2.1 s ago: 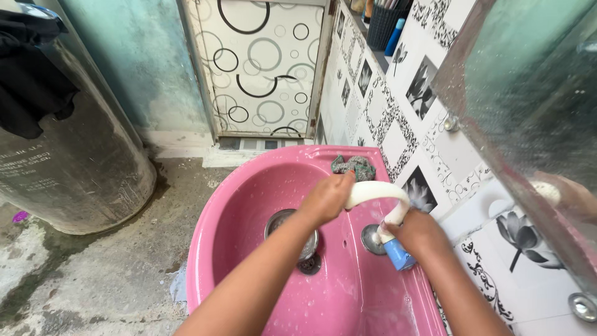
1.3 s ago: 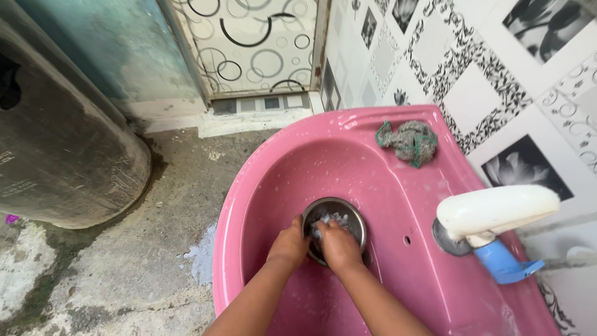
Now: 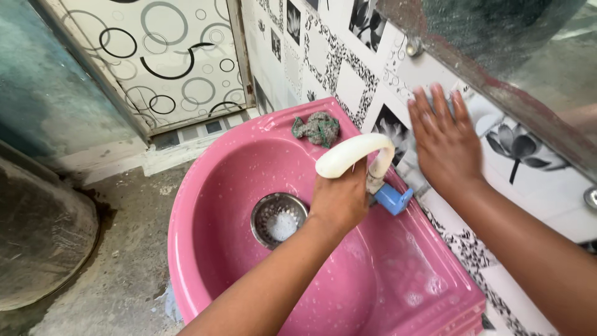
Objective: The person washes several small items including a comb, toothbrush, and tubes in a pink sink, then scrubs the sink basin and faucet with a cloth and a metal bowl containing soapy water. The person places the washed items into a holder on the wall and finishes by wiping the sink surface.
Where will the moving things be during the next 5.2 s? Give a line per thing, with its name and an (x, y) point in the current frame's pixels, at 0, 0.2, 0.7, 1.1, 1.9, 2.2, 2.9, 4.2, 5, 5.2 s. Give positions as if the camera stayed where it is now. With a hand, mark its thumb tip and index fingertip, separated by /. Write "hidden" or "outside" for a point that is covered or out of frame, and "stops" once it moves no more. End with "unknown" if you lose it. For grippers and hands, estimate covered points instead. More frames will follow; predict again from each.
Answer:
light blue-grey cloth: (417, 110) (391, 97) (418, 177) (460, 166) (541, 334) outside outside outside outside outside
left hand: (367, 192)/(363, 150) (359, 190)/(357, 151) (341, 195)/(340, 161) (364, 215)/(366, 173) outside/(469, 280) outside/(467, 305) outside/(418, 319) outside outside outside
right hand: (428, 134)/(417, 102) (409, 115)/(397, 93) (443, 208)/(423, 180) (491, 201)/(467, 161) outside/(535, 314) outside outside outside outside outside

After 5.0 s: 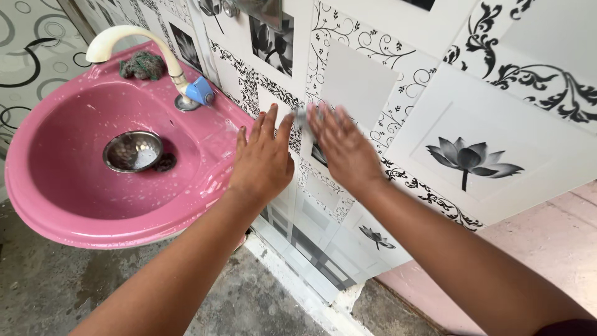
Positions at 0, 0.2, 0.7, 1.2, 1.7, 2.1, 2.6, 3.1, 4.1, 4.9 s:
small steel bowl: (133, 151) (133, 151) (133, 151) (133, 151) (133, 151) (133, 151) (141, 157) (128, 162) (137, 167) (137, 167)
light blue-grey cloth: (307, 119) (347, 171) (331, 126) (272, 172) (138, 142) (147, 166) (153, 163) (143, 175) (346, 111) (316, 156)
left hand: (283, 156)/(287, 116) (270, 156)/(271, 115) (238, 156)/(242, 115) (109, 175)/(92, 141) (86, 178)/(70, 156) (122, 179)/(117, 160) (134, 182)/(119, 174) (114, 175)/(107, 165) (182, 159)/(177, 131) (272, 179)/(276, 153)
right hand: (335, 145)/(312, 115) (388, 198)/(355, 176) (370, 156)/(345, 130) (290, 172)/(276, 165) (138, 146)/(141, 142) (157, 173)/(142, 161) (158, 176)/(146, 173) (149, 182)/(141, 179) (346, 124)/(335, 101) (317, 172)/(309, 150)

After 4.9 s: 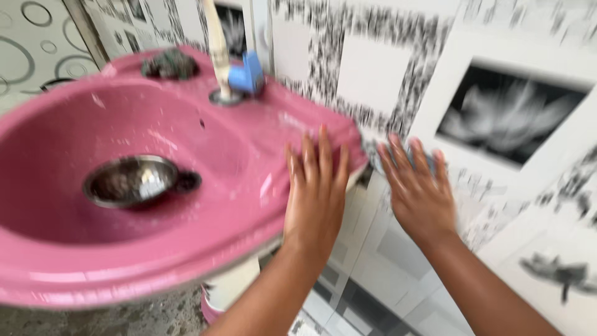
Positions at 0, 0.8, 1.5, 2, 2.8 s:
light blue-grey cloth: (396, 159) (503, 186) (507, 207) (376, 263) (325, 206)
left hand: (335, 193)/(342, 148) (321, 184)/(321, 159) (324, 182)/(325, 154) (324, 191)/(326, 162) (238, 224)/(242, 201)
right hand: (400, 186)/(385, 150) (497, 205)/(540, 179) (499, 230)/(531, 211) (395, 276)/(381, 257) (344, 221)/(330, 205)

